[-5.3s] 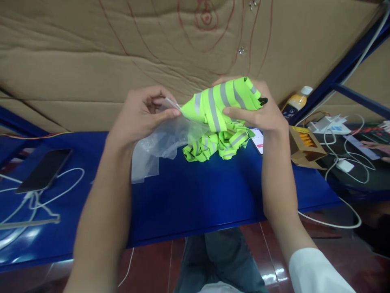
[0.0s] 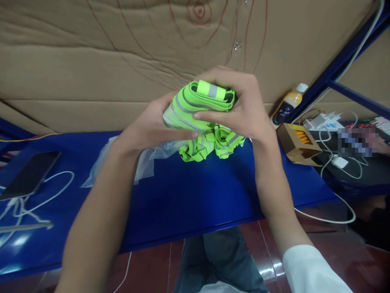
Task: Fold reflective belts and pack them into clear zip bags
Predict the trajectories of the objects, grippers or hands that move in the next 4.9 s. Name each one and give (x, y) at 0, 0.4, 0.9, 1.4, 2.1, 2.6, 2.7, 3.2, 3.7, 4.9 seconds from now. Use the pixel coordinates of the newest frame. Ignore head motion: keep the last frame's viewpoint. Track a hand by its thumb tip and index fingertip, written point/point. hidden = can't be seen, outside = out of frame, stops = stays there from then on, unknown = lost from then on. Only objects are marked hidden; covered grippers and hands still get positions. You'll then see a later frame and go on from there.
neon yellow reflective belt: (198, 107) (191, 115) (190, 119) (184, 126) (181, 128) (179, 134) (181, 138) (181, 139) (193, 137) (192, 128)
clear zip bag: (174, 137) (174, 141) (178, 140) (180, 136) (179, 134) (177, 135) (179, 137) (180, 136) (194, 135) (192, 124)
left hand: (200, 138)/(200, 104) (198, 143)/(201, 114) (202, 139)/(201, 104) (197, 136)/(198, 112) (198, 133)/(192, 114) (200, 127)/(194, 109) (202, 127)/(197, 112) (195, 119)/(192, 104) (186, 95)/(185, 102) (185, 97)/(189, 99)
right hand: (199, 111)/(192, 96) (186, 118)/(187, 102) (183, 112)/(198, 105) (189, 119)/(188, 93) (192, 112)/(188, 112) (183, 126)/(186, 121) (182, 126)/(188, 126) (191, 121)/(187, 121) (189, 105)/(194, 111) (175, 97)/(196, 104)

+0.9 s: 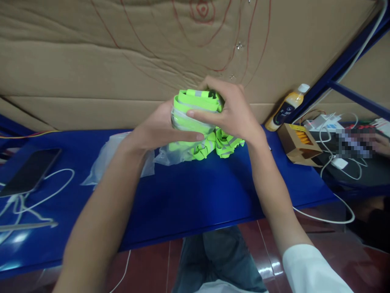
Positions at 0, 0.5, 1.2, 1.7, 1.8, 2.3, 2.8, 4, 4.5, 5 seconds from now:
neon yellow reflective belt: (192, 118) (186, 125) (183, 126) (181, 133) (182, 137) (183, 138) (195, 136) (194, 126) (198, 131) (199, 132)
clear zip bag: (180, 138) (181, 135) (181, 133) (179, 134) (181, 135) (181, 134) (195, 134) (193, 122) (198, 125) (199, 126)
left hand: (204, 138)/(203, 103) (198, 135)/(199, 111) (199, 132)/(194, 113) (202, 126)/(196, 108) (205, 126)/(199, 111) (198, 118)/(194, 102) (188, 94)/(187, 101) (188, 95)/(192, 97) (182, 88)/(189, 104) (188, 93)/(189, 104)
right hand: (185, 110)/(200, 104) (192, 118)/(190, 91) (195, 111)/(191, 111) (186, 125)/(188, 119) (184, 125)/(190, 125) (193, 120)/(189, 119) (192, 104)/(197, 110) (178, 95)/(198, 103) (190, 94)/(202, 101) (196, 100)/(207, 103)

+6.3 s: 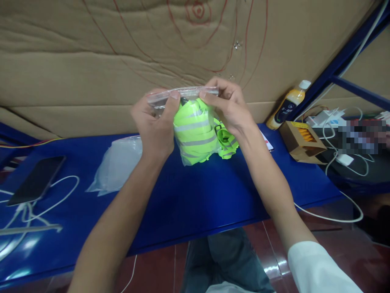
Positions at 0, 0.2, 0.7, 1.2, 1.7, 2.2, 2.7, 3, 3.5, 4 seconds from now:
neon yellow reflective belt: (195, 132) (192, 129) (191, 122) (192, 130) (189, 127) (191, 127) (189, 130) (190, 130) (167, 123) (167, 144)
clear zip bag: (194, 125) (191, 124) (189, 117) (191, 125) (188, 121) (190, 121) (188, 123) (189, 124) (163, 118) (166, 143)
left hand: (180, 91)/(176, 104) (175, 89)/(171, 100) (167, 82)/(170, 94) (182, 90)/(179, 99) (181, 89)/(177, 98) (183, 92)/(178, 98) (180, 92)/(173, 99) (177, 91)/(174, 99) (141, 76)/(128, 84) (164, 117)/(159, 117)
right hand: (196, 88)/(205, 99) (193, 86)/(199, 93) (201, 78)/(199, 90) (188, 96)/(194, 102) (182, 91)/(189, 95) (179, 92)/(186, 95) (182, 94)/(188, 96) (181, 96)/(187, 96) (186, 88)/(188, 90) (199, 77)/(199, 88)

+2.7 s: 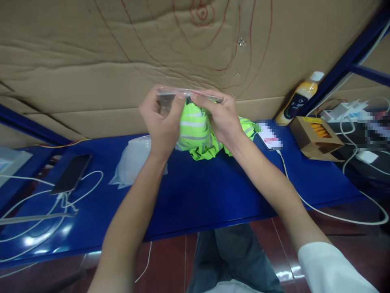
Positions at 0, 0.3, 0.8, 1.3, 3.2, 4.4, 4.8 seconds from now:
neon yellow reflective belt: (193, 126) (194, 126) (174, 121) (175, 142) stops
clear zip bag: (192, 120) (193, 121) (170, 117) (174, 141) stops
neon yellow reflective belt: (206, 148) (206, 148) (206, 148) (206, 148) (174, 90) (208, 93) (205, 99)
left hand: (185, 92)/(179, 99) (182, 91)/(180, 99) (150, 79)/(140, 87) (172, 117)/(167, 117) (124, 61)/(147, 70) (200, 131)/(193, 87) (198, 99)/(185, 76)
right hand: (187, 93)/(193, 95) (186, 95)/(192, 95) (190, 87)/(193, 90) (202, 76)/(203, 86) (206, 114)/(210, 111) (221, 66)/(221, 66) (209, 70)/(211, 64)

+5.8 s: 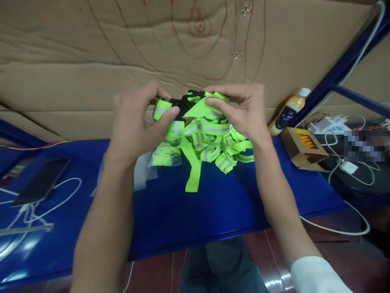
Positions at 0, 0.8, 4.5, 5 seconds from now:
neon yellow reflective belt: (194, 129) (191, 138) hidden (189, 151)
right hand: (202, 99)/(198, 96) (203, 130)/(197, 86) unknown

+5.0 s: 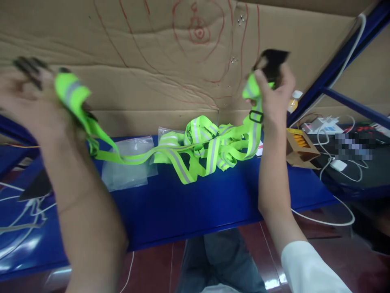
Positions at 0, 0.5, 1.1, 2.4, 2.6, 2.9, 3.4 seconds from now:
neon yellow reflective belt: (189, 149) (191, 142) (192, 142) (197, 155) stops

